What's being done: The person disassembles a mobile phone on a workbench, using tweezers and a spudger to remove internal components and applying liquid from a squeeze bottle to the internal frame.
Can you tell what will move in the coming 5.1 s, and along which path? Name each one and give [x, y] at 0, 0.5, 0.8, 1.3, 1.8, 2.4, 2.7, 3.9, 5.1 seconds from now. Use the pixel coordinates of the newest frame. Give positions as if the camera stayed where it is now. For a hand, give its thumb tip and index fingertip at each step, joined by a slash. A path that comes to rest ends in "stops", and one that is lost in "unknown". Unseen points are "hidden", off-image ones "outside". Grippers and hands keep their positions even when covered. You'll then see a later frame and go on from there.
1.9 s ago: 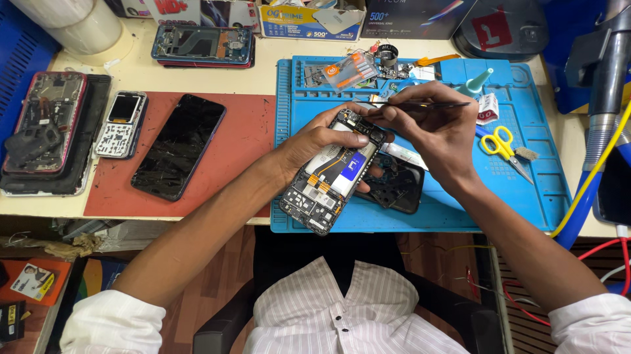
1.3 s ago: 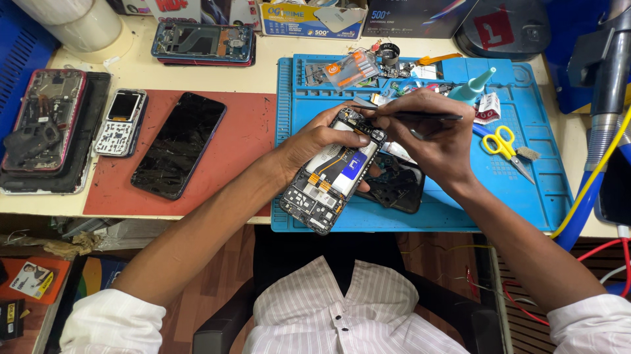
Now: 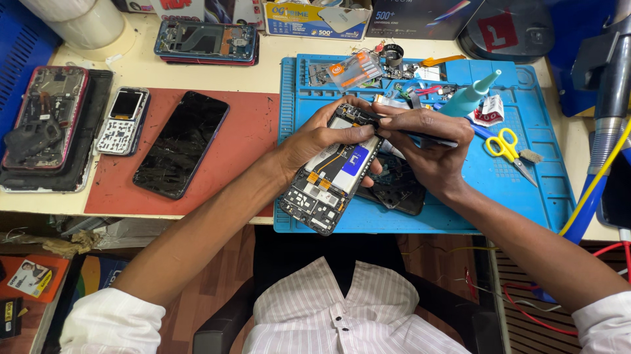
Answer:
opened phone frame with white battery: [331, 168] [333, 169] [332, 169] [331, 168] [332, 170] [339, 174] [342, 176] [294, 236] [308, 183]
black tweezers: [418, 135] [419, 137] [419, 135] [420, 136] [422, 137] [423, 121] [432, 115] hidden hidden
small round phone component: hidden hidden hidden hidden hidden [215, 153] [215, 153] [244, 175] hidden
left hand: [366, 131]/[373, 112] [367, 127]/[372, 111] [366, 127]/[373, 111] [370, 131]/[376, 112] [369, 129]/[378, 112] [376, 138]/[385, 116] [378, 143]/[386, 124] [346, 225]/[361, 214] [353, 148]/[371, 140]
right hand: [384, 133]/[388, 122] [383, 134]/[388, 124] [383, 133]/[388, 122] [384, 133]/[387, 122] [388, 135]/[391, 123] [393, 122]/[393, 108] [414, 108]/[410, 102] [265, 153]/[253, 143] [354, 137]/[349, 115]

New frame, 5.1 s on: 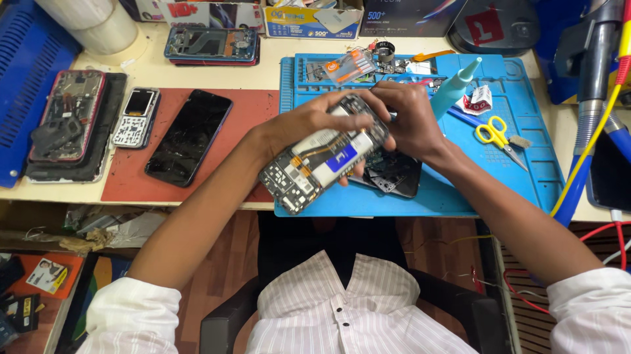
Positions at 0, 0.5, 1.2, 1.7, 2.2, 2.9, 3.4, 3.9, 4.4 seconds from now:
opened phone frame with white battery: [323, 153] [325, 150] [321, 145] [312, 129] [319, 132] [322, 146] stops
teal squeeze bottle: [450, 92] [450, 92] [450, 92] [450, 92] [450, 92] [450, 92] [467, 90] [425, 86] [408, 99]
left hand: [366, 120]/[383, 117] [348, 80]/[372, 109] [335, 78]/[370, 103] [316, 61]/[354, 78] [325, 60]/[360, 85] [345, 90]/[356, 91] [329, 72]/[356, 98] stops
right hand: [367, 123]/[363, 101] [381, 118]/[375, 109] [386, 124]/[379, 108] [367, 156]/[360, 148] [372, 138]/[363, 131] [417, 92]/[419, 84] [447, 98]/[479, 64] [407, 112]/[422, 75] [399, 125]/[399, 88]

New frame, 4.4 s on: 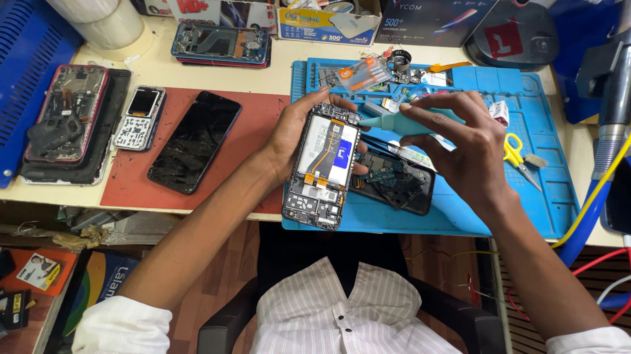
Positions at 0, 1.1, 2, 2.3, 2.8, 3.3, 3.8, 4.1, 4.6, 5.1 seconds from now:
left hand: [323, 86]/[353, 109] [323, 85]/[354, 109] [323, 89]/[352, 114] [323, 89]/[353, 112] [323, 90]/[352, 113] [324, 89]/[354, 115] [329, 92]/[362, 122] [331, 93]/[365, 124] [332, 96]/[366, 128] [333, 95]/[362, 124]
right hand: [401, 142]/[402, 105] [408, 142]/[401, 107] [403, 145]/[393, 109] [409, 139]/[406, 95] [402, 149]/[389, 116] [402, 151]/[390, 117] [405, 146]/[398, 110] [409, 148]/[399, 113] [410, 148]/[399, 112] [407, 146]/[400, 106]

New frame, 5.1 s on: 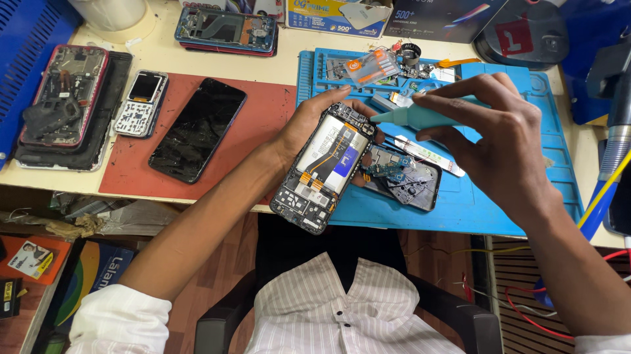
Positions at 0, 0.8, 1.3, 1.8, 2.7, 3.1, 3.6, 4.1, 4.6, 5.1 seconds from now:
black tweezers: [394, 146] [394, 146] [394, 146] [394, 146] hidden hidden [416, 118] [471, 113] [452, 133] [448, 134]
teal squeeze bottle: [423, 116] [411, 118] [450, 90] [412, 102] [418, 101] stops
left hand: [345, 84]/[373, 116] [348, 88]/[374, 122] [347, 83]/[375, 119] [364, 104]/[380, 120] [360, 95]/[380, 122] [357, 89]/[377, 119] [356, 88]/[378, 119] [357, 90]/[380, 117] [354, 87]/[383, 119] [355, 84]/[380, 120]
right hand: [421, 140]/[416, 97] [412, 144]/[400, 104] [434, 106]/[445, 68] [390, 126]/[406, 76] [394, 139]/[389, 132] [401, 144]/[391, 134] [436, 137]/[435, 133] [424, 126]/[428, 113] [410, 132]/[423, 121] [406, 133]/[419, 124]

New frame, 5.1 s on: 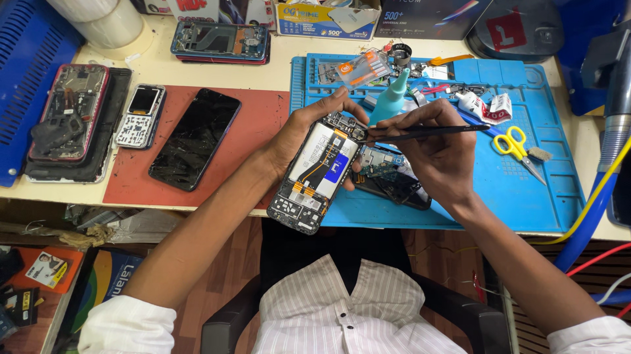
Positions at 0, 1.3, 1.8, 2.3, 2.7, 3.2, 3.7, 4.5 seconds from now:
opened phone frame with white battery: [317, 172] [312, 178] [311, 179] [311, 179] [314, 172] [316, 174] [322, 108] [323, 89]
black tweezers: [427, 133] [425, 123] [424, 122] [421, 121] [435, 124] [424, 124] [422, 135] [405, 123]
left hand: [337, 89]/[366, 123] [337, 92]/[363, 133] [338, 93]/[364, 138] [338, 92]/[363, 140] [327, 82]/[360, 121] [325, 71]/[366, 143] [288, 128]/[297, 101] [341, 129]/[352, 90]
right hand: [393, 134]/[405, 125] [396, 131]/[405, 123] [398, 129]/[408, 121] [399, 130]/[407, 120] [404, 130]/[416, 123] [386, 143]/[394, 134] [393, 134]/[402, 129] [377, 134]/[380, 124]

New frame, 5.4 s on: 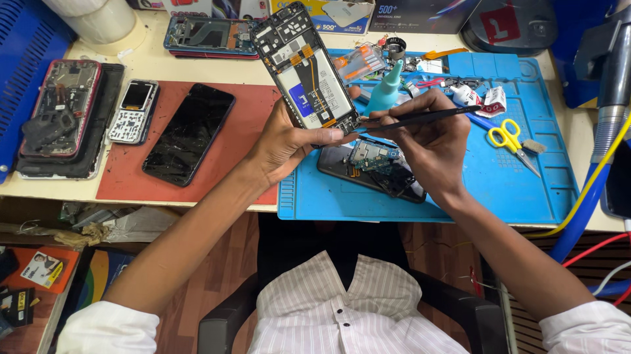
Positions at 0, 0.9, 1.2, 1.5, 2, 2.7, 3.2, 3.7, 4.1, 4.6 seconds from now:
opened phone frame with white battery: [305, 73] [309, 75] [307, 75] [306, 76] [305, 77] [309, 81] [314, 91] [316, 91] [313, 106] [313, 104]
black tweezers: [419, 118] [401, 129] [400, 131] [399, 126] [395, 122] [406, 143] [399, 152] [392, 178] [387, 175] [388, 190]
left hand: [338, 137]/[343, 83] [327, 142]/[334, 65] [327, 142]/[336, 65] [326, 143]/[335, 64] [326, 127]/[341, 69] [324, 121]/[341, 70] [333, 119]/[347, 84] [336, 118]/[348, 81] [327, 113]/[343, 96] [318, 81]/[337, 93]
right hand: [387, 121]/[396, 114] [374, 132]/[386, 124] [372, 133]/[385, 124] [377, 132]/[382, 122] [375, 125]/[378, 118] [376, 137]/[379, 135] [365, 141]/[365, 141] [361, 154]/[361, 153] [357, 163]/[358, 161] [353, 163]/[357, 164]

